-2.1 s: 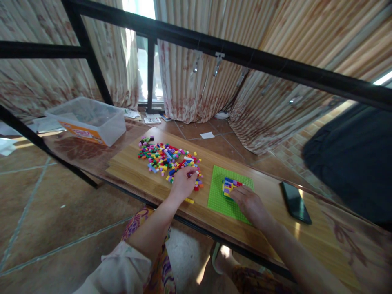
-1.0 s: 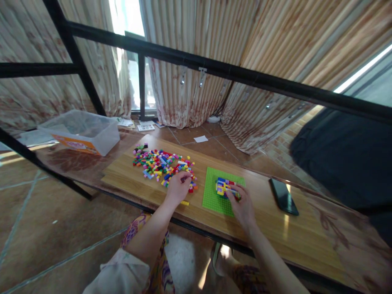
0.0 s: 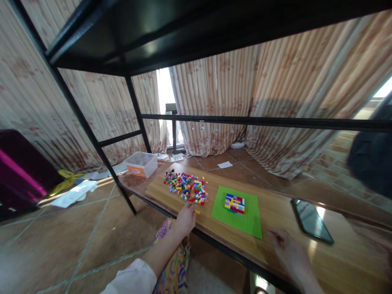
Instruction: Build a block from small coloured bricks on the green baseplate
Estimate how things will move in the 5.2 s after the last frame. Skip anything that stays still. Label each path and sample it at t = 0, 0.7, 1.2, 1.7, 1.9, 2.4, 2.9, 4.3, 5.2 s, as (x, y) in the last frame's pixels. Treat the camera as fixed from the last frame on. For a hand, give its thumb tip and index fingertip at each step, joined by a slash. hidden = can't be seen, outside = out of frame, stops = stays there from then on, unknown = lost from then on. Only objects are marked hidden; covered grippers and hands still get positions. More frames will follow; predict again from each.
long yellow brick: (197, 212) (224, 189) (228, 192) (227, 193) (226, 193) (228, 195) (227, 195) (227, 196) (229, 199)
left hand: (195, 214)/(200, 210) (222, 191)/(225, 189) (226, 194)/(230, 192) (224, 197)/(228, 195) (225, 197)/(227, 194) (227, 199)/(228, 195) (228, 199)/(228, 195) (232, 192)/(231, 197) (231, 193)/(229, 201)
right hand: (270, 232)/(267, 233) (251, 211)/(252, 203) (251, 209)/(249, 205) (250, 209)/(249, 205) (250, 209)/(248, 206) (250, 210)/(248, 206) (250, 211)/(248, 208) (248, 214)/(246, 211) (249, 214)/(246, 214)

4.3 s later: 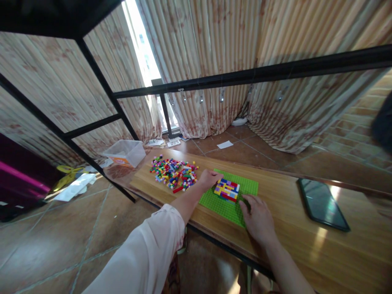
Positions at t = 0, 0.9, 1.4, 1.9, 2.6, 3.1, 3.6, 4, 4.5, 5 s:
long red brick: (178, 189) (178, 189) (178, 189) (178, 189) (178, 189) (178, 189) (175, 191) (178, 188) (230, 201) (236, 194)
left hand: (224, 177)/(223, 182) (222, 179)/(220, 188) (224, 181)/(224, 182) (226, 182)/(224, 183) (226, 183)/(224, 181) (214, 184)/(214, 181) (174, 192)/(178, 190) (178, 191)/(180, 191) (226, 202)/(229, 204) (218, 185)/(220, 186)

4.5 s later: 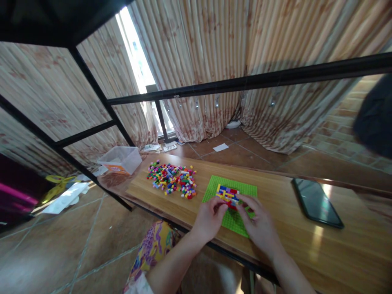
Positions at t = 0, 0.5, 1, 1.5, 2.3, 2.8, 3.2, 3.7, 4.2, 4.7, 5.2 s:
long red brick: (229, 204) (235, 197) (226, 186) (224, 185) stops
long white brick: hidden hidden hidden hidden hidden hidden hidden hidden (187, 169) (230, 183) (224, 190)
left hand: (225, 205)/(229, 207) (216, 189)/(219, 189) (219, 180)/(224, 178) (223, 183)/(226, 180) (223, 181)/(226, 181) (187, 169)/(190, 166) (182, 172)/(184, 172) (183, 175)/(185, 176) (189, 174)/(189, 177) (227, 185)/(228, 188) (216, 184)/(218, 187)
right hand: (239, 205)/(234, 197) (242, 200)/(237, 199) (234, 188)/(230, 188) (230, 188)/(228, 188) (230, 189)/(230, 188) (236, 189)/(236, 189) (235, 190)/(236, 191) (234, 189)/(235, 190) (241, 185)/(239, 186) (231, 184)/(232, 179) (223, 186)/(228, 186)

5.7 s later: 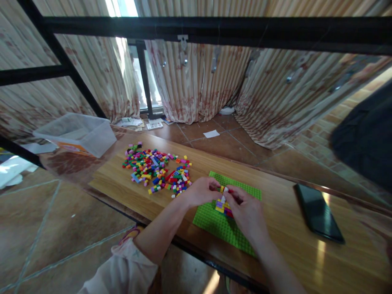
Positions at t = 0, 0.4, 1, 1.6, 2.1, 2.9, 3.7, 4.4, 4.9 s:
left hand: (223, 197)/(222, 193) (221, 199)/(222, 192) (220, 199)/(222, 192) (225, 203)/(223, 192) (227, 207)/(223, 195) (190, 174)/(193, 173) (181, 179)/(188, 179) (183, 180)/(185, 181) (215, 188)/(216, 188)
right hand: (226, 192)/(224, 190) (225, 192)/(224, 190) (225, 193)/(224, 193) (227, 194)/(224, 194) (226, 194)/(222, 196) (236, 201)/(240, 188) (225, 205)/(238, 185) stops

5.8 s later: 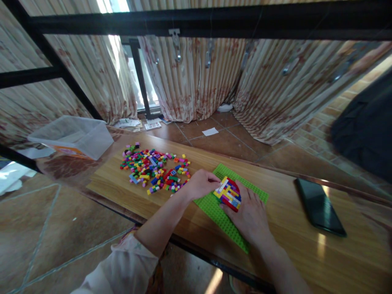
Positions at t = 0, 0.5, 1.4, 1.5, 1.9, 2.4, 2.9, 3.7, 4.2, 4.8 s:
left hand: (221, 186)/(222, 188) (220, 187)/(222, 187) (197, 162)/(198, 168) (191, 158)/(192, 163) (182, 158)/(186, 162) (181, 159)/(185, 162) (208, 190)/(215, 193) (213, 191)/(219, 192) (213, 191)/(220, 193) (216, 191)/(219, 193)
right hand: (224, 202)/(235, 181) (224, 202)/(235, 181) (227, 200)/(236, 183) (225, 202)/(226, 190) (190, 200)/(187, 195) (191, 201)/(186, 195) (221, 201)/(221, 196) (220, 194)/(225, 177) stops

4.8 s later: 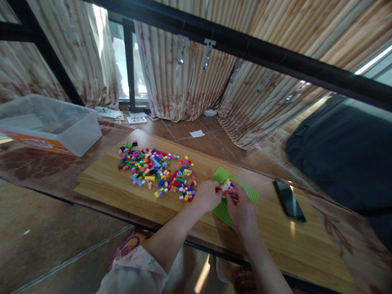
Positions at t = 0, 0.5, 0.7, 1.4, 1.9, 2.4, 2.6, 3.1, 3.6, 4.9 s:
left hand: (222, 191)/(223, 193) (222, 192)/(223, 195) (221, 192)/(222, 196) (213, 178)/(215, 185) (193, 164)/(197, 168) (195, 166)/(199, 169) (196, 168)/(200, 171) (212, 185)/(216, 187) (217, 194)/(221, 194) (222, 202)/(220, 196)
right hand: (227, 193)/(229, 181) (228, 191)/(229, 181) (228, 191)/(228, 181) (233, 194)/(234, 186) (198, 203)/(193, 200) (192, 197)/(186, 197) (192, 198)/(187, 198) (224, 191)/(218, 191) (223, 192)/(218, 191) (247, 200)/(240, 186)

